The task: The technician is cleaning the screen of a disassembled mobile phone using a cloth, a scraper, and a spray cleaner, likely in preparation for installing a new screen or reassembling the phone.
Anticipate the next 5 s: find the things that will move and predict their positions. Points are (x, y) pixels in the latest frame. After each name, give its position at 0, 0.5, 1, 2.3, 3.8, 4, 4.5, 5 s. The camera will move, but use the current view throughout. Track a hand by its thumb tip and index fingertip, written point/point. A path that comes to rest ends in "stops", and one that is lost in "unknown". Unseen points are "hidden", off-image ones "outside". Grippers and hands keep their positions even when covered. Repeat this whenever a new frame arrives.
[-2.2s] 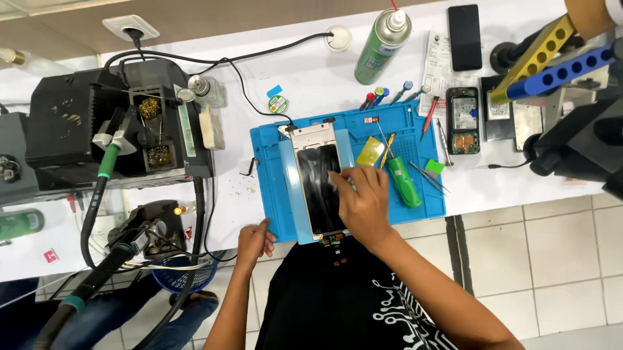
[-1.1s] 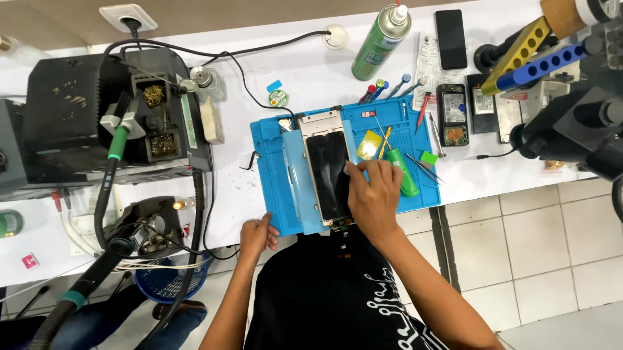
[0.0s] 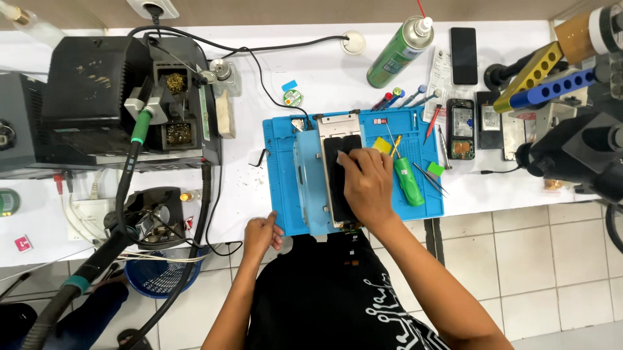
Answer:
small grey cleaning wad: (341, 157) (338, 143) (343, 146) (356, 191) (353, 212) (357, 200) (330, 174) (341, 224)
right hand: (348, 151)/(341, 153) (348, 142)/(340, 142) (353, 145)/(344, 145) (364, 186)/(353, 190) (364, 206)/(354, 213) (363, 197)/(354, 205) (342, 171)/(333, 177) (348, 214)/(343, 223)

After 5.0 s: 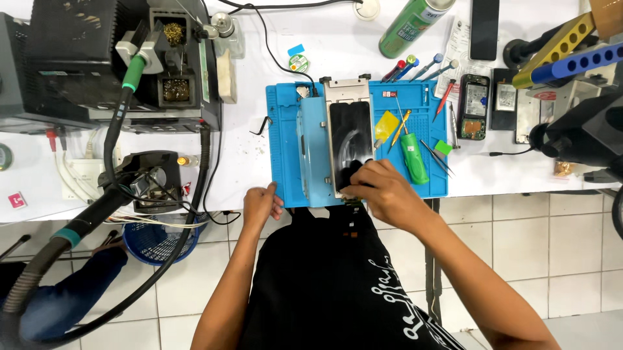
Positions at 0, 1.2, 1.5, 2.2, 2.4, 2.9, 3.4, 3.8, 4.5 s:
small grey cleaning wad: (346, 193) (354, 184) (363, 185) (367, 189) (362, 183) (374, 187) (387, 164) (368, 161) (376, 107)
right hand: (353, 183)/(347, 194) (362, 180)/(354, 190) (371, 178)/(362, 187) (381, 184)/(369, 191) (382, 179)/(369, 186) (391, 183)/(377, 188) (398, 166)/(384, 171) (385, 160)/(370, 162) (389, 112)/(377, 113)

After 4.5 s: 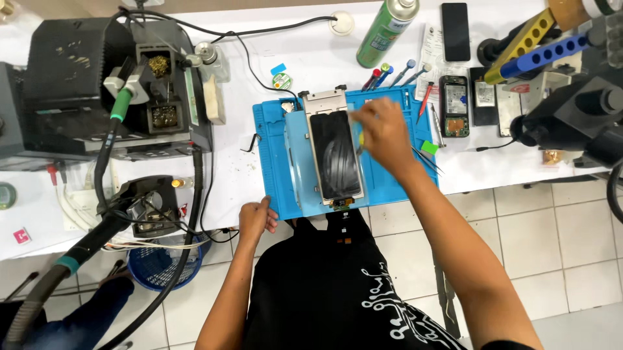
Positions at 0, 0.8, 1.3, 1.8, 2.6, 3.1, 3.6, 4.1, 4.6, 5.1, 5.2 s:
small grey cleaning wad: (352, 116) (359, 153) stops
white drawer with wooden front: hidden hidden hidden (493, 251) (503, 231) (503, 226) stops
crumpled white tissue: hidden hidden hidden hidden hidden hidden (513, 245) (514, 237) (516, 230) (492, 233) (492, 233)
left hand: (270, 198)/(278, 215) (282, 193)/(286, 203) (289, 177)/(290, 191) (356, 155)/(349, 170) (412, 165)/(389, 182) (389, 162)/(375, 183) (401, 159)/(388, 178) (394, 159)/(381, 176) (384, 156)/(374, 175) (382, 158)/(373, 175) (389, 159)/(378, 178)
right hand: (365, 118)/(354, 121) (467, 209)/(449, 210) (499, 251)/(483, 242) (491, 261)/(479, 281) (451, 261)/(462, 272) (438, 236)/(436, 236) (478, 253)/(475, 253) (463, 233)/(466, 230) (487, 244)/(493, 245) (480, 238)/(478, 239) (479, 227)/(477, 220)

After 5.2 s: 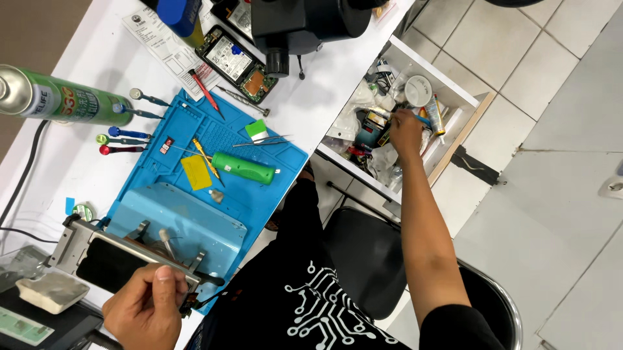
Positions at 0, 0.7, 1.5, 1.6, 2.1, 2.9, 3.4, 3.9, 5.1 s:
green spray can with red straw: (64, 101) (64, 101) (64, 101) (64, 101) (64, 101) outside (164, 314) (178, 327) outside
white cleaning cloth: hidden (417, 97) (391, 197) (377, 187) (133, 331) outside outside outside outside
left hand: (162, 264)/(181, 277) (170, 263)/(189, 275) (141, 314)/(167, 316) (150, 318)/(170, 318) outside/(91, 332) outside outside outside outside
right hand: (396, 120)/(392, 113) (422, 109)/(427, 102) (397, 193)/(394, 190) (383, 184)/(375, 176) (165, 304)/(112, 267) outside outside outside outside

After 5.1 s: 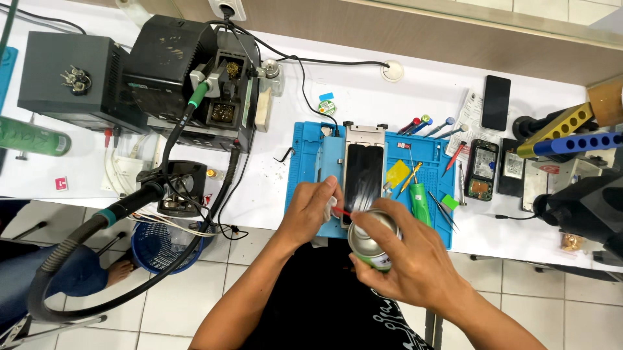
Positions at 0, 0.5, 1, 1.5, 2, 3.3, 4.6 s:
green spray can with red straw: (374, 241) (514, 91) (437, 87) stops
white cleaning cloth: (330, 207) (326, 205) (321, 204) (318, 203) (381, 183) (354, 176) (350, 195)
left hand: (335, 178)/(340, 214) (303, 181)/(305, 211) (276, 212)/(274, 227) (314, 210)/(320, 197) (370, 190)/(374, 168) (279, 208)/(283, 208) (277, 206)/(282, 207)
right hand: (350, 256)/(354, 218) (518, 87)/outside (428, 78)/(480, 44) (436, 94)/(480, 68) (386, 182)/(382, 173) (364, 185)/(353, 184) (364, 198)/(353, 202)

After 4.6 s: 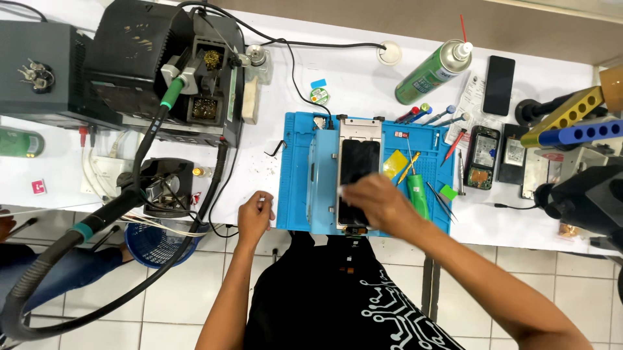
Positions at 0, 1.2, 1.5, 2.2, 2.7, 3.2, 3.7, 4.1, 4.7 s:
white cleaning cloth: (343, 192) (373, 147) (373, 218) (370, 161) (355, 213) (373, 189) (370, 219) (369, 153) (349, 152)
right hand: (357, 195)/(345, 199) (385, 154)/(369, 157) (383, 220)/(370, 223) (377, 172)/(364, 175) (367, 218)/(357, 223) (382, 199)/(371, 205) (380, 221)/(369, 227) (378, 166)/(366, 170) (362, 163)/(349, 167)

